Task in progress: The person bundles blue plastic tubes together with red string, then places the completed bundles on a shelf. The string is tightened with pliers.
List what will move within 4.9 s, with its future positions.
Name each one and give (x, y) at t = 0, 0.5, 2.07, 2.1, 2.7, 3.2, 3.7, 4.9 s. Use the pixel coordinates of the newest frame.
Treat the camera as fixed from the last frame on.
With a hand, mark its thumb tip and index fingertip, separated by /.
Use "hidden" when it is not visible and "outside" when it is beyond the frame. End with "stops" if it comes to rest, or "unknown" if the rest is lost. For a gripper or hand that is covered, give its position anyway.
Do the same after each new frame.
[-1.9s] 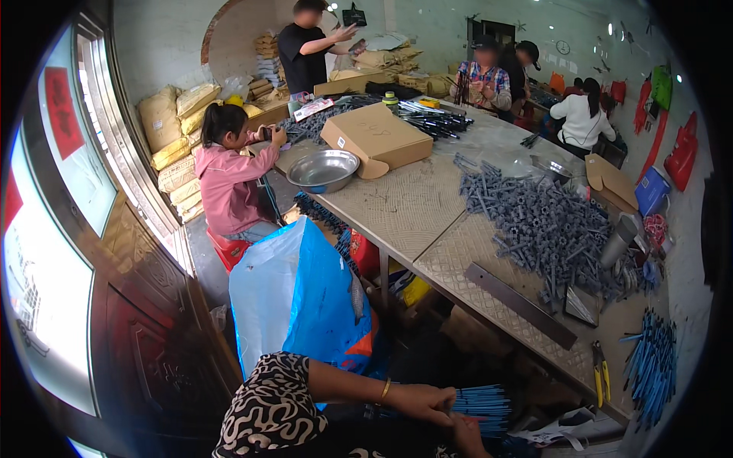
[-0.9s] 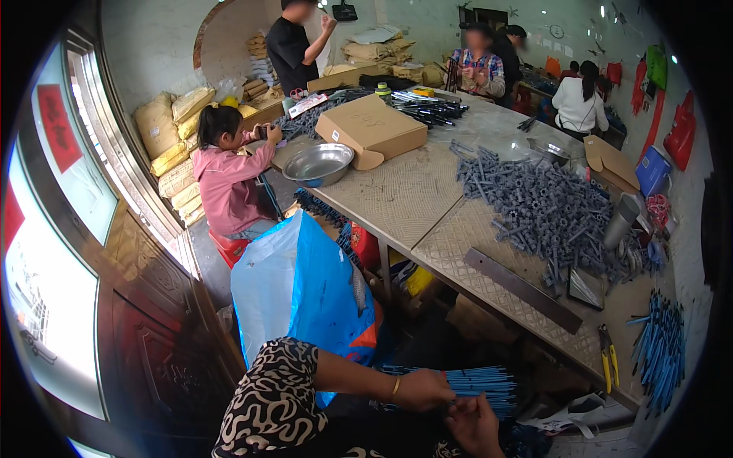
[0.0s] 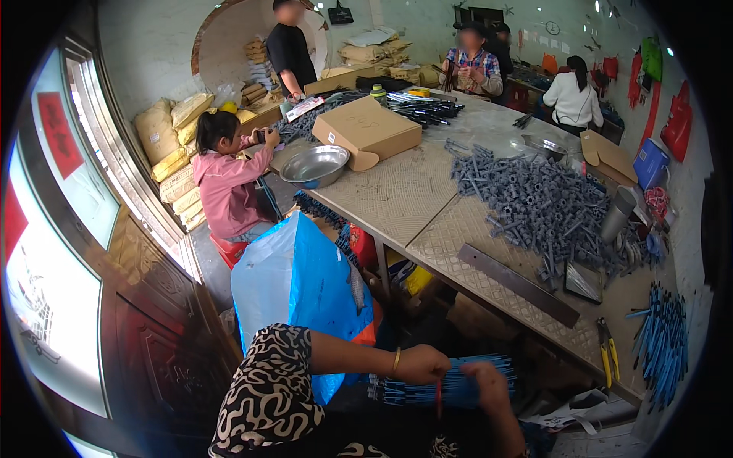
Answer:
bundle of blue tubes tied with red string: (444, 384) (445, 379) (516, 402) (519, 404) outside (539, 436) (540, 435) (545, 436)
left hand: (436, 382)/(435, 378) (443, 369)/(446, 365) (484, 385)/(532, 361) (490, 389)/(537, 365) (499, 336)/(500, 331) (473, 279)/(468, 287) (468, 276)/(464, 285) (474, 279)/(470, 288)
right hand: (468, 375)/(461, 375) (451, 364)/(448, 359) (517, 414)/(536, 382) (519, 424)/(540, 395) outside (544, 443)/(541, 456) (527, 439)/(537, 438) (523, 424)/(539, 417)

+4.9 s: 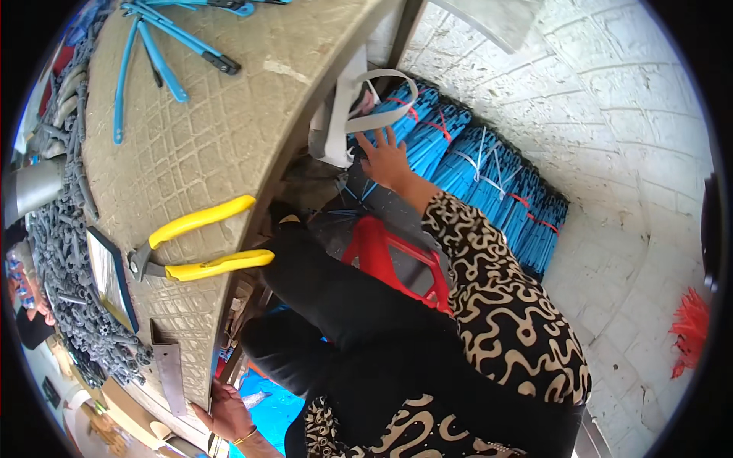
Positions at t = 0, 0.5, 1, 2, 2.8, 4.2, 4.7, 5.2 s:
bundle of blue tubes tied with red string: (541, 235) (541, 235) (541, 235) (547, 232) (539, 219) (496, 218) (534, 233) (534, 241)
left hand: (193, 404)/(199, 378) (188, 398)/(198, 373) (179, 392)/(185, 368) (164, 388)/(170, 365) (163, 381)/(167, 359) (173, 383)/(176, 359) stops
right hand: (368, 166)/(361, 139) (376, 182)/(377, 154) (452, 208)/(463, 193) (527, 225)/(539, 222) (492, 215)/(494, 208) (508, 250)/(505, 244) (539, 264)/(538, 257) (541, 269)/(539, 266)

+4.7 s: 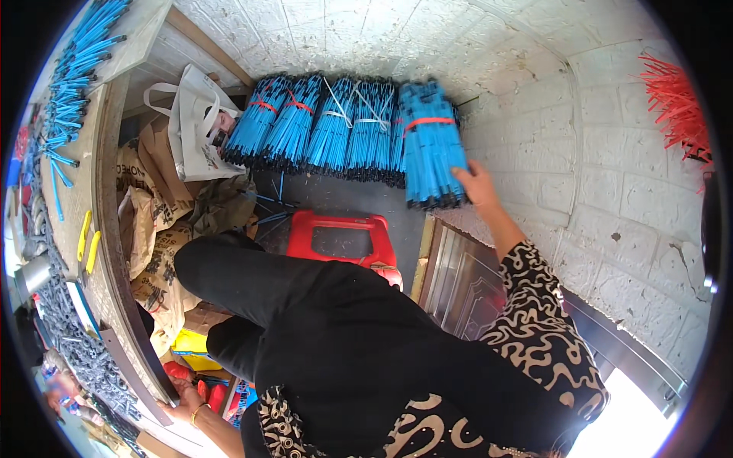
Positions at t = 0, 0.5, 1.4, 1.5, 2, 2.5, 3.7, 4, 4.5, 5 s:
bundle of blue tubes tied with red string: (432, 143) (447, 153) (353, 163) (362, 161) (465, 139) (459, 152) (461, 146) (459, 150) stops
left hand: (157, 399)/(159, 383) (156, 400)/(159, 385) (161, 398)/(162, 380) (159, 398)/(163, 380) (158, 403)/(161, 387) (152, 410)/(153, 392) (152, 406)/(151, 388) (151, 411)/(149, 391) (150, 416)/(147, 395) (155, 416)/(151, 398)
right hand: (452, 170)/(456, 165) (468, 177)/(471, 176) (388, 180)/(396, 169) (397, 177)/(404, 167) (464, 168)/(483, 146) (460, 183)/(480, 166) (459, 144)/(478, 136) (454, 151)/(472, 148) (456, 152)/(464, 155) (459, 152)/(463, 155)

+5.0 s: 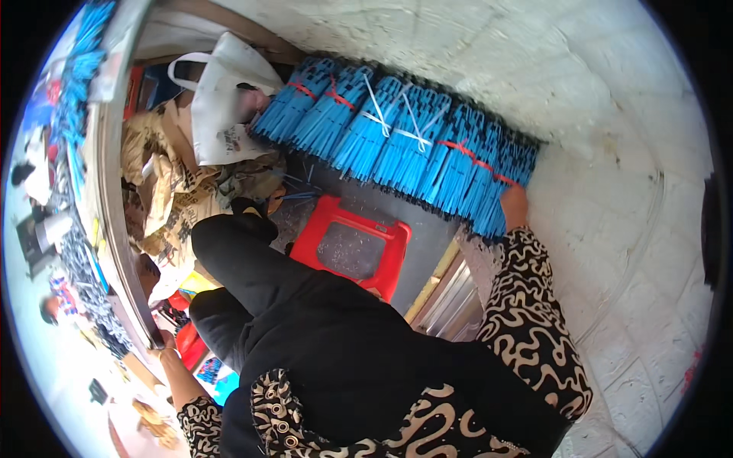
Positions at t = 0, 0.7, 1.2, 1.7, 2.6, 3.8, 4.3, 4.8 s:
bundle of blue tubes tied with red string: (504, 187) (514, 192) (513, 185) (507, 171) hidden hidden hidden hidden
handful of black-tipped blue tubes: hidden hidden hidden hidden hidden (66, 109) (86, 335) (114, 354)
left hand: (146, 346)/(147, 330) (147, 346)/(151, 332) (145, 346)/(148, 331) (136, 347)/(141, 335) (123, 452)/(130, 442) (170, 431)/(168, 426) (96, 363)/(93, 355) (106, 385)/(102, 375)
right hand: (509, 188)/(511, 193) (432, 158)/(465, 148) (504, 185)/(527, 183) (495, 181)/(519, 178) (350, 133)/(353, 105) (79, 117)/(84, 104) (86, 307)/(78, 308) (116, 306)/(118, 292)

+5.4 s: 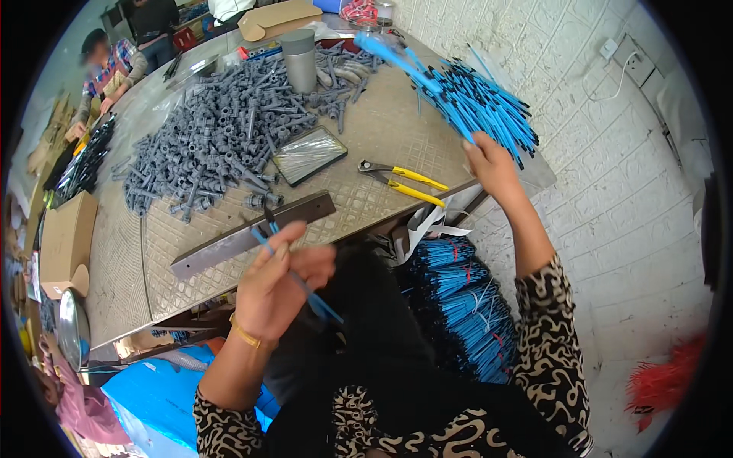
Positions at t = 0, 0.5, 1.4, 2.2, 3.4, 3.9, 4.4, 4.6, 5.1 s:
handful of black-tipped blue tubes: (295, 275) (313, 237) (294, 289) (308, 279) (306, 280) (324, 264) (303, 251) (299, 254) (301, 257)
black-tipped blue tube: (424, 82) (366, 222) hidden hidden hidden hidden hidden hidden hidden
black-tipped blue tube: hidden hidden (457, 123) (437, 36) hidden hidden hidden hidden hidden
black-tipped blue tube: hidden hidden hidden (399, 145) (398, 133) (432, 77) (374, 217) (371, 237) hidden
left hand: (281, 250)/(301, 225) (317, 209)/(315, 197) (259, 289)/(278, 284) (307, 262)/(320, 227) (299, 264)/(318, 254) (333, 255)/(346, 228) (302, 238)/(307, 216) (314, 240)/(308, 217) (284, 253)/(292, 241)
right hand: (466, 147)/(469, 149) (425, 274)/(412, 289) (465, 131)/(473, 128) (454, 67)/(454, 69) (442, 159)/(438, 144) (448, 106)/(446, 113) (448, 246)/(444, 262) (432, 270)/(418, 278) (442, 173)/(435, 172)

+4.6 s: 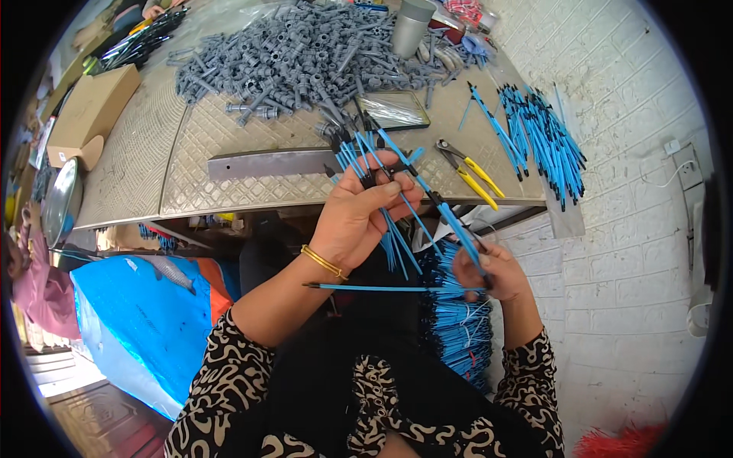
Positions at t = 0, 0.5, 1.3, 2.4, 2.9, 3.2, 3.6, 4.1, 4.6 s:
handful of black-tipped blue tubes: (372, 195) (386, 196) (389, 183) (327, 287) (301, 291) (290, 274) (298, 278) (267, 270) (260, 239)
black-tipped blue tube: (498, 131) (498, 131) (463, 170) hidden hidden hidden hidden hidden hidden
black-tipped blue tube: hidden hidden hidden hidden hidden (511, 116) (520, 110) (459, 56) (351, 181)
left hand: (395, 186)/(395, 162) (371, 184)/(383, 177) (400, 170)/(402, 148) (346, 306)/(366, 291) (320, 301)/(338, 284) (309, 279)/(325, 263) (315, 276)/(334, 259) (279, 262)/(286, 237) (269, 224)/(268, 198)
right hand: (478, 259)/(459, 264) (505, 180)/(497, 176) (490, 231)/(497, 222) (517, 153)/(522, 152) (514, 148)/(520, 144) (519, 135)/(523, 128) (537, 134)/(540, 131) (488, 110)/(483, 105) (424, 220)/(418, 226)

